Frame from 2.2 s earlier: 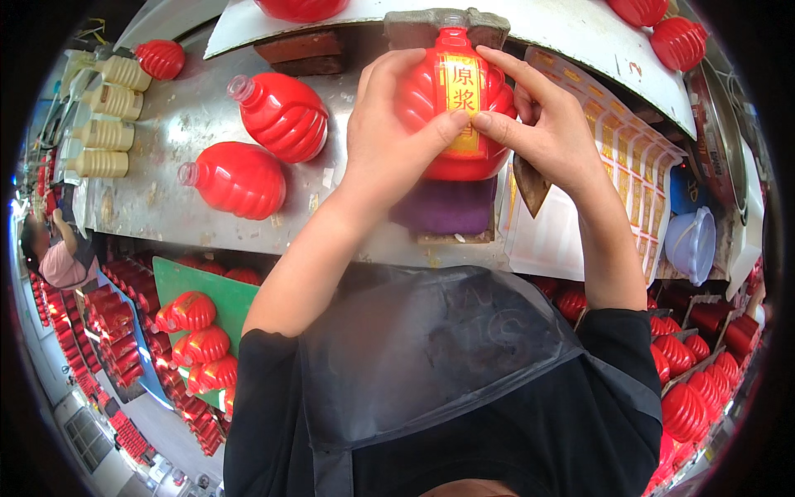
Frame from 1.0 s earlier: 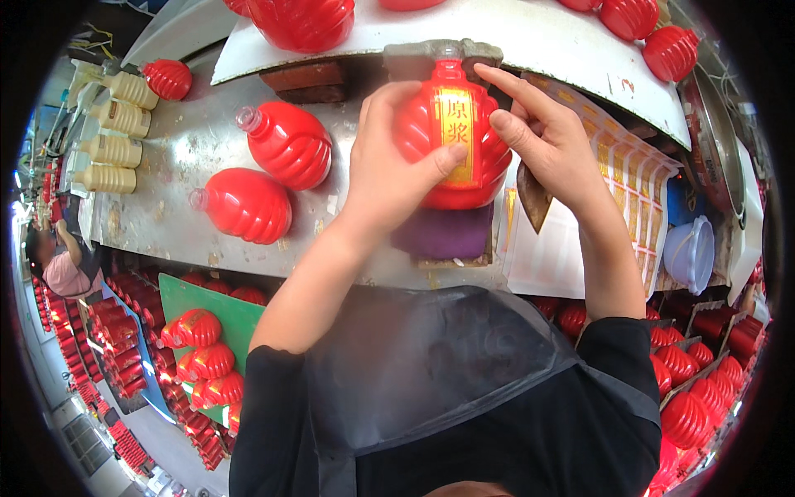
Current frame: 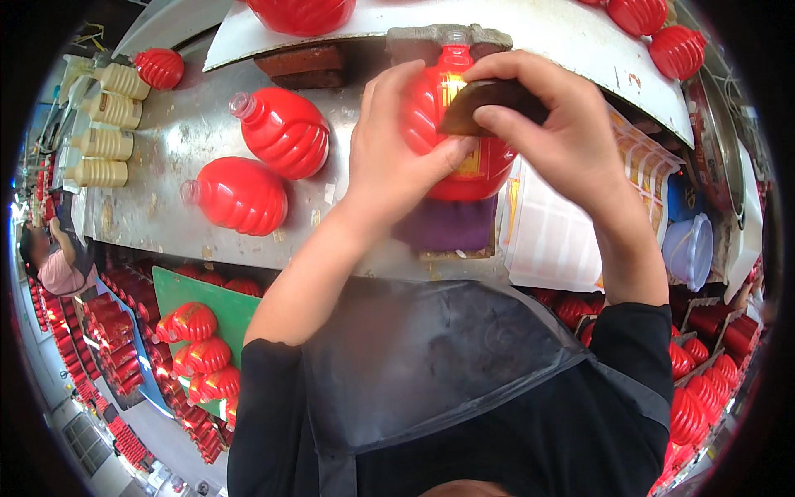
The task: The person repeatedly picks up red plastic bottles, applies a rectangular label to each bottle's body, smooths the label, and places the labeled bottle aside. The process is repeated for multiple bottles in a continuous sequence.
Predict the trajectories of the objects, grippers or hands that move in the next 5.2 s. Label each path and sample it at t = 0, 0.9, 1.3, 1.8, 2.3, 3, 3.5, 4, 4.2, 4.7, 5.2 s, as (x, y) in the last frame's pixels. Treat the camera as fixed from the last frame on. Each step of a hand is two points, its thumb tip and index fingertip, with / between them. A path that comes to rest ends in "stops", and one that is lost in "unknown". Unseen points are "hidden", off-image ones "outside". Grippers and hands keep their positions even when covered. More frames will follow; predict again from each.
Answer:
red ribbed plastic bottle: (457, 130) (456, 122) (456, 133) (452, 135) (457, 130) (466, 151) (456, 150) (459, 154) (459, 154) (456, 149) (440, 139)
flat brown scraper: (487, 107) (439, 210) (472, 52) (445, 118) (436, 222) (502, 105) (488, 136) (515, 115) (521, 125) (510, 106) (509, 141)
left hand: (468, 144)/(414, 68) (425, 117)/(408, 69) (455, 104)/(424, 55) (427, 59)/(435, 59) (421, 55)/(438, 55) (485, 152)/(435, 52) (449, 83)/(435, 47) (424, 80)/(431, 51) (427, 86)/(434, 56) (462, 80)/(431, 39) (419, 55)/(408, 35)
right hand: (495, 90)/(483, 62) (468, 221)/(456, 216) (482, 51)/(476, 24) (478, 145)/(462, 133) (466, 225)/(456, 217) (506, 104)/(501, 59) (509, 171)/(505, 169) (510, 108)/(521, 76) (526, 116)/(534, 91) (523, 128)/(523, 112) (504, 152)/(511, 119)

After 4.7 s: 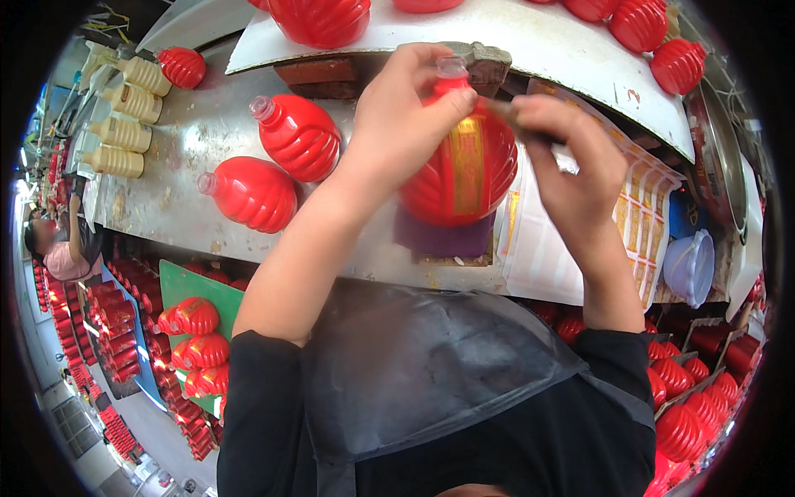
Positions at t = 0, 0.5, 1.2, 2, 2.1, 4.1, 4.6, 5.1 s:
red ribbed plastic bottle: (457, 159) (442, 149) (412, 191) (233, 337) (231, 337) hidden (228, 337) (228, 337)
red ribbed plastic bottle: (299, 137) (299, 137) (299, 137) (297, 141) (299, 141) hidden (750, 153) (502, 190)
red ribbed plastic bottle: (183, 67) (183, 67) (183, 67) (183, 67) (183, 67) (186, 76) (212, 164) (241, 187)
flat brown scraper: (507, 118) (504, 150) (537, 90) (338, 134) (335, 137) hidden hidden (626, 222)
left hand: (464, 94)/(438, 55) (424, 70)/(416, 52) (419, 134)/(397, 133) (217, 340)/(219, 344) (217, 341)/(214, 344) (167, 58)/(159, 68) (178, 146)/(171, 152) (407, 219)/(390, 151)
right hand: (519, 139)/(518, 124) (500, 161)/(506, 129) (541, 66)/(535, 43) (273, 105)/(292, 75) (272, 108)/(294, 83) unknown

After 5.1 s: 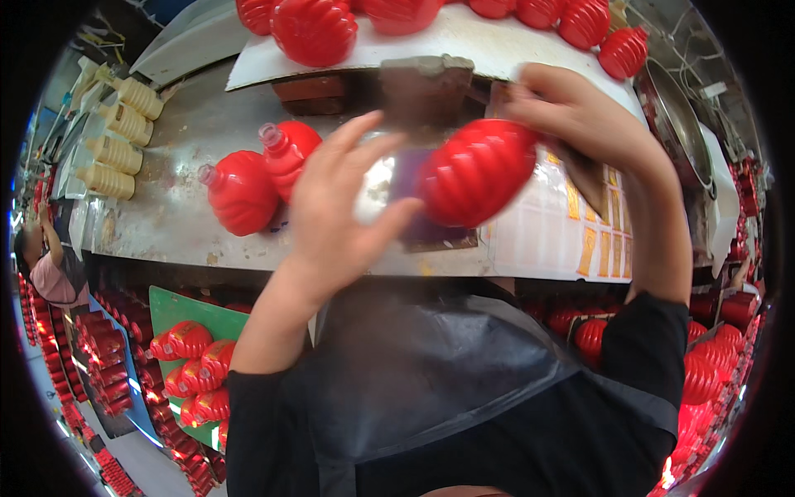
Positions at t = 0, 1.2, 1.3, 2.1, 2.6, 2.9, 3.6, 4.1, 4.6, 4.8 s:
red ribbed plastic bottle: (478, 171) (436, 140) (436, 139) (442, 134) (438, 135) stops
flat brown scraper: (586, 176) hidden hidden hidden (493, 172) (497, 173) (507, 196) (504, 193) stops
gold rectangular label: hidden (523, 224) (519, 237) (445, 123) (444, 135) stops
left hand: (402, 199)/(385, 139) (426, 136)/(395, 97) (426, 136)/(389, 96) (449, 113)/(415, 86) (450, 150)/(399, 90) (452, 162)/(406, 94) (437, 141)/(409, 99) stops
right hand: (505, 108)/(523, 110) (514, 281)/(522, 254) (515, 285)/(518, 262) (468, 173)/(454, 151) (465, 128)/(448, 98) (456, 133)/(440, 99) (455, 147)/(456, 94) (451, 146)/(452, 91) (450, 131)/(449, 90) (450, 133)/(449, 90)

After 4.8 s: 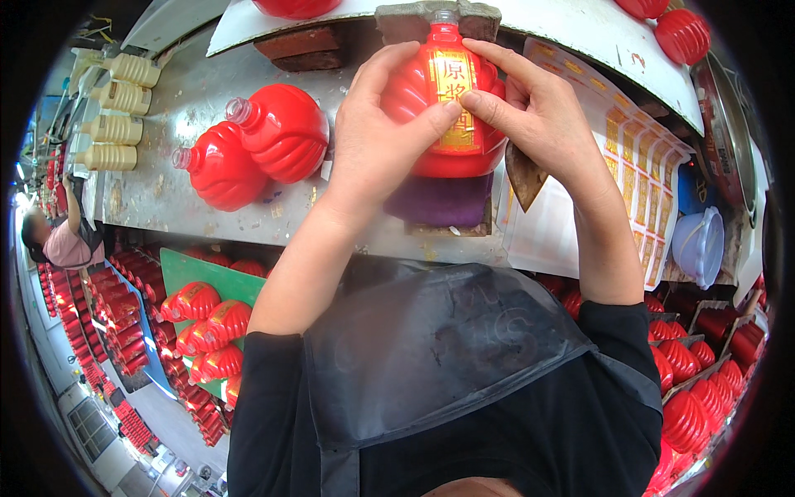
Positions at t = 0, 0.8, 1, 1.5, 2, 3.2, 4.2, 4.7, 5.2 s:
flat brown scraper: (524, 176) (523, 168) (525, 168) (465, 65) (497, 172) (501, 214) (473, 67) (464, 146) (459, 104)
gold rectangular label: (455, 99) (458, 102) (458, 104) (457, 105) (454, 101) (455, 98) (460, 115) (457, 100) (454, 99)
left hand: (454, 110)/(414, 53) (466, 141)/(412, 55) (465, 142)/(414, 54) (466, 141)/(414, 56) (419, 115)/(387, 58) (448, 127)/(398, 63) (458, 110)/(435, 35) (421, 71)/(423, 46) (384, 44)/(426, 43)
right hand: (466, 97)/(468, 42) (470, 101)/(455, 58) (472, 104)/(458, 58) (485, 64)/(466, 36) (519, 168)/(510, 152) (470, 141)/(494, 78) (482, 52)/(473, 25) (492, 152)/(483, 142) (479, 103)/(469, 73)

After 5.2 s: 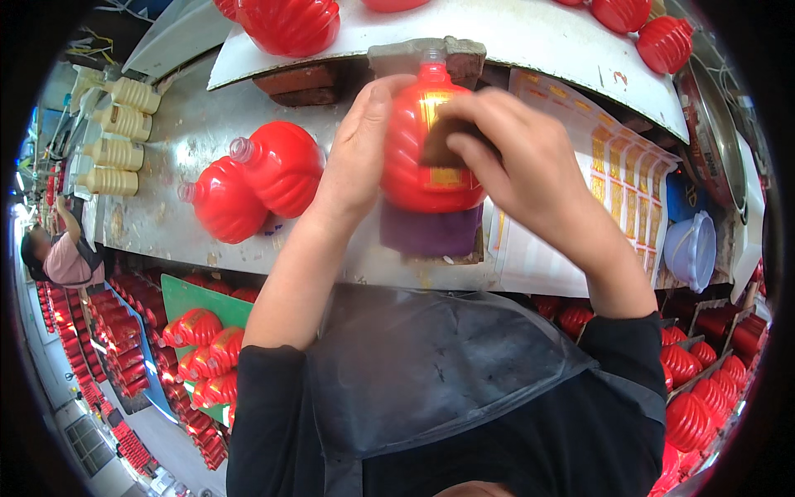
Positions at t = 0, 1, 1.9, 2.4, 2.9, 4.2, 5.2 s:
red ribbed plastic bottle: (435, 145) (448, 166) (436, 150) (427, 165) (459, 174) (258, 386) (241, 388)
red ribbed plastic bottle: (282, 168) (282, 168) (282, 168) (282, 168) (282, 168) (282, 179) (708, 134)
red ribbed plastic bottle: (229, 201) (229, 201) (229, 201) (229, 201) (229, 201) (229, 201) (243, 183)
flat brown scraper: (447, 142) (467, 91) (444, 218) (457, 134) (549, 120) (324, 155) hidden
gold rectangular label: (443, 137) (456, 178) (442, 142) (463, 177) hidden hidden hidden
left hand: (376, 85)/(416, 80) (467, 175)/(427, 59) (427, 75)/(413, 57) (425, 80)/(418, 65) (467, 111)/(453, 106) (244, 392)/(247, 398) (247, 191)/(206, 181)
right hand: (466, 139)/(456, 112) (480, 97)/(462, 55) (467, 242)/(456, 233) (469, 124)/(468, 88) (549, 91)/(548, 63) (257, 139)/(278, 111) (733, 150)/(728, 154)

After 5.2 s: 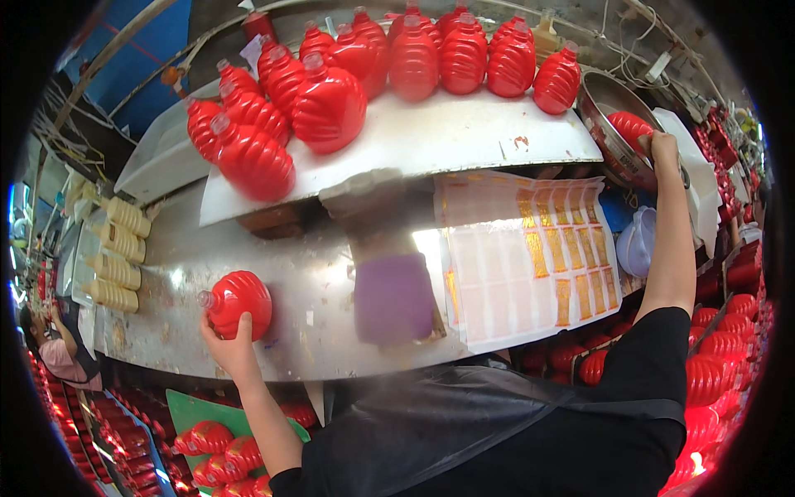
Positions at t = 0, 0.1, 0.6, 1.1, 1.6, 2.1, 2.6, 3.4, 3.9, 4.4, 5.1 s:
red ribbed plastic bottle: (630, 133) (627, 134) (619, 122) (593, 107) (374, 269) (384, 255) stops
red ribbed plastic bottle: (240, 306) (247, 296) (262, 275) stops
flat brown scraper: hidden hidden hidden (657, 159) (492, 284) (516, 301) (539, 319) (437, 327) (441, 280) (451, 299) (463, 283)
gold rectangular label: hidden hidden hidden hidden hidden (524, 288) (502, 298) (387, 254) stops
left hand: (243, 312)/(206, 304) (251, 305)/(214, 292) (258, 302)/(220, 290) (340, 287)/(333, 258) (373, 270)/(342, 223) (378, 262)/(328, 217) (393, 298)/(342, 241) (384, 241)/(345, 208) (400, 275)/(347, 225) (382, 259)/(348, 222) (367, 254)/(348, 220)
right hand: (656, 130)/(654, 137) (649, 131)/(649, 140) (636, 122)/(638, 130) (645, 95)/(644, 100) (467, 241)/(469, 222) (518, 345)/(524, 312) (505, 281)/(501, 286) (412, 294)/(395, 273) (398, 243)/(379, 211) (401, 265)/(398, 211) (405, 242)/(392, 206)

